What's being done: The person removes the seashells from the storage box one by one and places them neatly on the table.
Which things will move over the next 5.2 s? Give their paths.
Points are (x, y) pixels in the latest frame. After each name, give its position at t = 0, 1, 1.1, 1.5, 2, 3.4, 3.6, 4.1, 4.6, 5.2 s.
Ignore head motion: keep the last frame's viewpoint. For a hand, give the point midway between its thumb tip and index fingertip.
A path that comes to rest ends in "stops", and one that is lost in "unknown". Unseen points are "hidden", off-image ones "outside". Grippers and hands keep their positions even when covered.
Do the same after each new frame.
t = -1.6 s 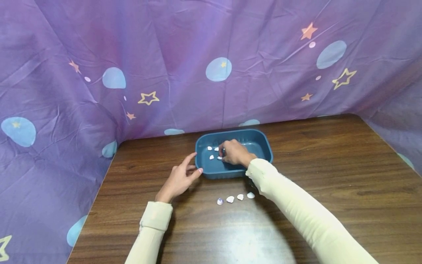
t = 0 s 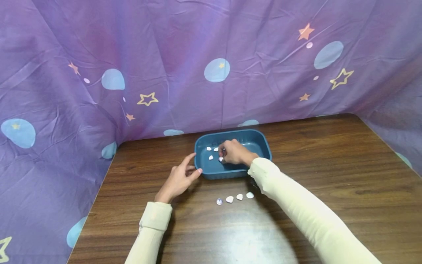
small white seashell: (221, 159) (225, 161) (225, 161) (225, 163) (228, 164) (238, 177) (241, 180) (248, 186) (253, 190) (260, 193)
right hand: (228, 160) (232, 162) (232, 162) (232, 164) (234, 165) (244, 177) (247, 180) (255, 186) (259, 191) (267, 193)

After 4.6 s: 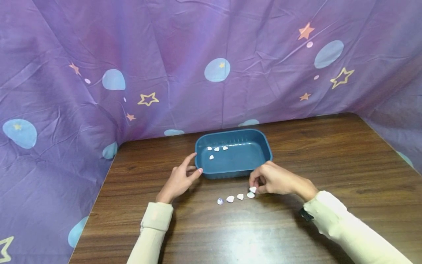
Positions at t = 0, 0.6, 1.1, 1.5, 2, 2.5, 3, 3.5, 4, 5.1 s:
small white seashell: (253, 189) (260, 193) stops
right hand: (259, 191) (267, 193) (268, 193) (268, 194) (267, 193) (263, 192) (260, 189) (250, 179) (242, 171) (239, 151)

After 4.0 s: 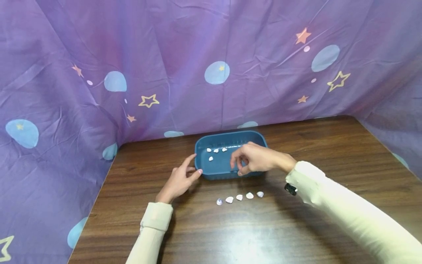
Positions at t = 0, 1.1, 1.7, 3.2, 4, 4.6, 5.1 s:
right hand: (241, 172) (238, 152) (236, 148) (228, 148) (231, 150) (234, 150) (235, 154)

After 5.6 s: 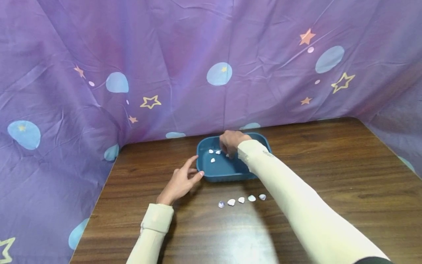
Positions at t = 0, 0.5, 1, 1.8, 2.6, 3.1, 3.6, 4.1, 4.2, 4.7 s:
small white seashell: (228, 155) (229, 153) (230, 154) (232, 158) (237, 163) (240, 168) (244, 173) (247, 181) (247, 183) (251, 192)
right hand: (236, 156) (237, 154) (238, 156) (241, 159) (244, 165) (247, 170) (251, 175) (253, 183) (253, 184) (258, 193)

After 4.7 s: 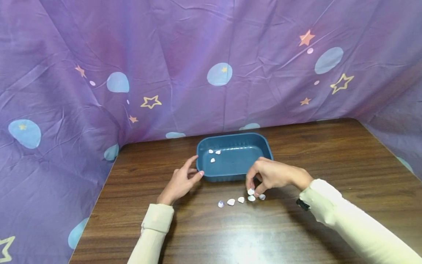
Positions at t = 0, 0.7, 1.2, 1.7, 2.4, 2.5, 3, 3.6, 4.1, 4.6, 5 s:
small white seashell: (251, 191) (259, 199) (263, 204) (265, 206) stops
right hand: (258, 193) (266, 201) (269, 205) (272, 207) (273, 208) (273, 208) (273, 208) (269, 207) (262, 201) (254, 191) (246, 183)

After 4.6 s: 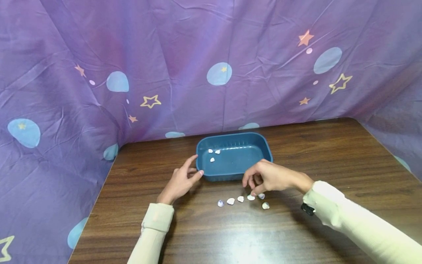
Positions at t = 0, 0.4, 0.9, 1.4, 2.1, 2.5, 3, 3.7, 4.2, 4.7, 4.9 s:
right hand: (253, 190) (245, 183) (236, 171) (229, 161) (229, 151) (229, 148) (229, 148) (227, 148) (224, 147) (224, 152) (224, 151)

